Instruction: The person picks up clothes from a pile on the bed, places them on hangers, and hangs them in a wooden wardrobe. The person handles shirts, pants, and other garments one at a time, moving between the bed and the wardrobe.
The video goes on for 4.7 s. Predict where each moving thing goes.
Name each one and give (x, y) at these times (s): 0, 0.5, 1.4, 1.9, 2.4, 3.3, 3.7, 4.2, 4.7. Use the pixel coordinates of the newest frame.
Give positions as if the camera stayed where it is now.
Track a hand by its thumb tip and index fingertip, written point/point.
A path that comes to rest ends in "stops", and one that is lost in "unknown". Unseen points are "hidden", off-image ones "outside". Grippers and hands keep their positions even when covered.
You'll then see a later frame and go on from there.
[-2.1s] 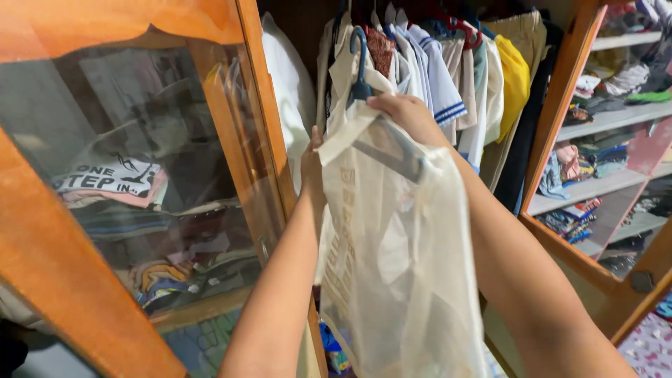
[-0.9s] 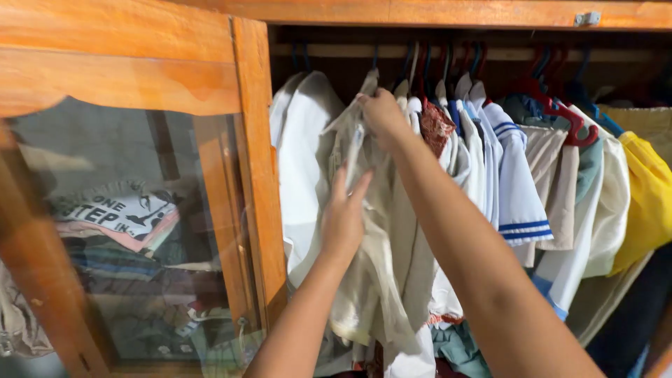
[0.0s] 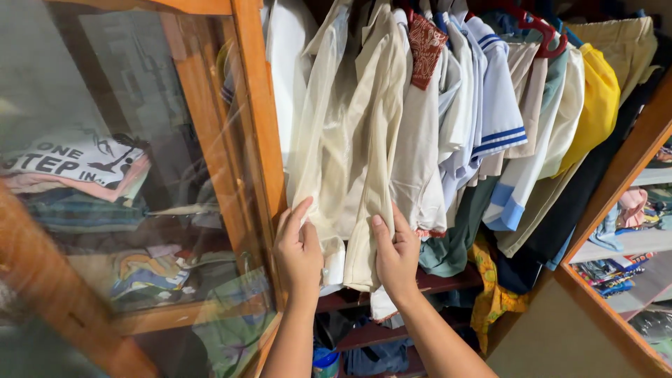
sheer cream shirt on blue hanger: (317, 136) (299, 132) (343, 162) (373, 168) stops
cream long-sleeved shirt: (373, 147) (336, 130) (384, 169) stops
white collared shirt: hidden (366, 119) (417, 197) (418, 125) stops
white shirt with red patterned trim: (420, 147) (405, 148) (457, 129) stops
left hand: (307, 224)/(308, 200) (301, 236)/(289, 208) (368, 293)/(350, 256) outside/(438, 351) outside outside outside outside outside
right hand: (378, 221)/(381, 198) (373, 178)/(379, 160) (434, 257)/(448, 231) (537, 374)/(555, 353) outside outside outside outside outside

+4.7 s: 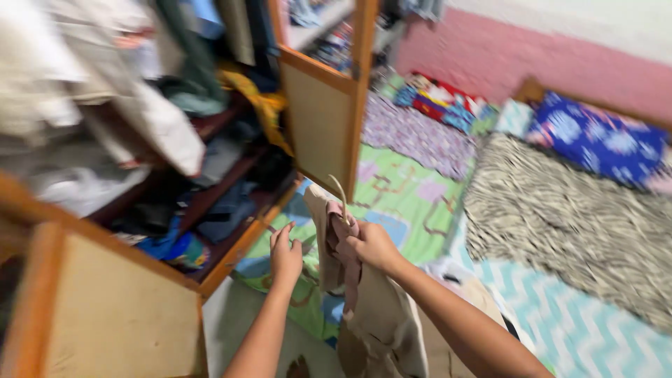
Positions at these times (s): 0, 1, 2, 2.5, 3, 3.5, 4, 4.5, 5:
beige and pink blazer on hanger: (368, 299) outside (81, 185) outside outside outside outside outside outside
cream long-sleeved shirt: (55, 41) (55, 41) (55, 41) hidden hidden hidden outside outside hidden
left hand: (296, 239)/(292, 222) outside outside outside outside outside outside outside (13, 125)/outside
right hand: (350, 240)/(347, 230) outside outside outside outside outside outside outside outside

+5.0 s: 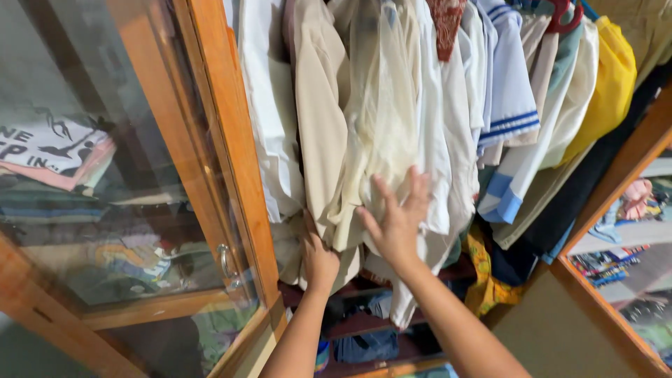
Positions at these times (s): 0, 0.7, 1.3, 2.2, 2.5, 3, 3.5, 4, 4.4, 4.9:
sheer cream shirt on blue hanger: (378, 126) (339, 41) stops
beige and pink blazer on hanger: (320, 126) (306, 325) stops
left hand: (340, 236)/(305, 212) (401, 321)/(358, 298) outside outside outside outside outside outside outside outside/(545, 362)
right hand: (362, 211)/(379, 181) (408, 356)/(429, 322) outside outside outside outside outside outside outside outside

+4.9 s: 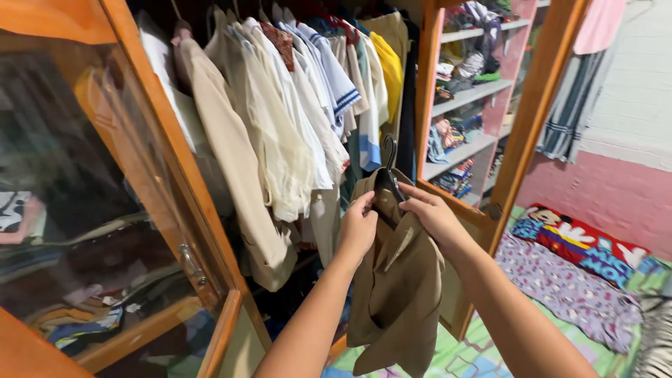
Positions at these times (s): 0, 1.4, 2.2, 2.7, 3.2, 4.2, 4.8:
sheer cream shirt on blue hanger: (262, 131) (262, 131) (262, 131) (262, 131) (262, 131) (176, 73) (194, 87)
brown collared shirt on black hanger: (399, 278) (361, 127) (306, 129) (301, 120) (328, 115) (294, 156) (327, 154)
cream long-sleeved shirt: hidden hidden (232, 6) (232, 6) (232, 6) (181, 28) (205, 85)
white collared shirt: (294, 116) (243, 121) (234, 117) (218, 100) (230, 95) (209, 75) (219, 86)
white shirt with red patterned trim: (315, 126) (273, 108) (256, 94) (239, 74) (259, 97) (270, 80) (270, 80)
left hand: (374, 210)/(373, 191) (228, 40)/(223, 19) (245, 31)/(229, 7) (231, 16)/outside (243, 6)/(230, 2) (217, 58)/(211, 37) (263, 132)/(269, 125)
right hand: (407, 207)/(397, 188) (343, 65)/(346, 68) (299, 56)/(288, 53) (302, 56)/(292, 57) (307, 53)/(293, 53) (286, 81)/(269, 80) (331, 99)/(323, 86)

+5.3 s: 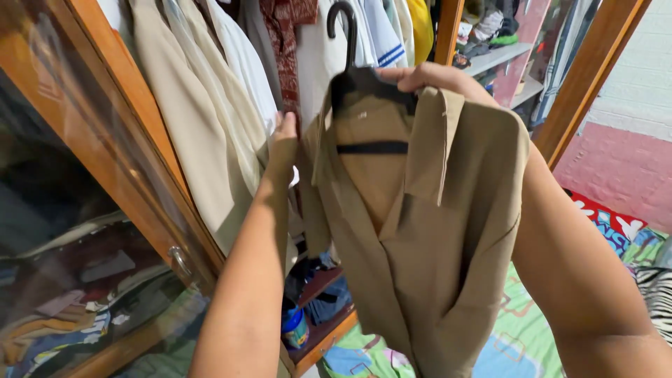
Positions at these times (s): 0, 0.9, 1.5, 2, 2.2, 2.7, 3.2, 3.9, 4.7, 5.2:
brown collared shirt on black hanger: (420, 226) (284, 100) (252, 27) (278, 56) (323, 160) stops
white shirt with red patterned trim: (313, 68) (313, 68) (306, 55) (343, 70) stops
left hand: (285, 116)/(281, 118) outside (280, 77)/(243, 56) (314, 166)/(298, 150) (341, 177)/(318, 157) (434, 301)/(422, 265) outside outside outside outside/(473, 345)
right hand: (413, 91)/(398, 90) outside (263, 10)/outside (324, 178)/(326, 165) (346, 209)/(345, 189) (455, 326)/(459, 315) outside outside outside outside/(544, 370)

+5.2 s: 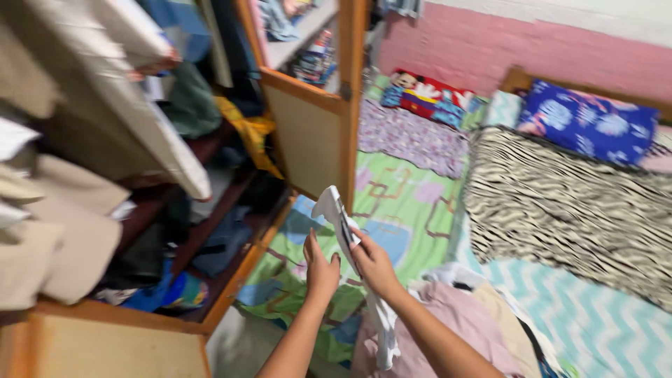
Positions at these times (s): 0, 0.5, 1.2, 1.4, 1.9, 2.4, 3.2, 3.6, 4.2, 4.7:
brown collared shirt on black hanger: (74, 94) (74, 94) (74, 94) (74, 94) outside outside outside outside outside outside
white bow-print T-shirt on black hanger: (362, 278) (267, 213) (200, 26) (176, 3) outside outside outside outside outside outside
white shirt with red patterned trim: (121, 94) (121, 94) (121, 94) (121, 94) outside outside outside outside outside outside
left hand: (337, 256)/(310, 232) (245, 152)/(234, 127) outside outside outside outside outside outside outside outside
right hand: (352, 248)/(350, 229) (250, 116)/(249, 96) outside outside outside outside outside outside outside outside

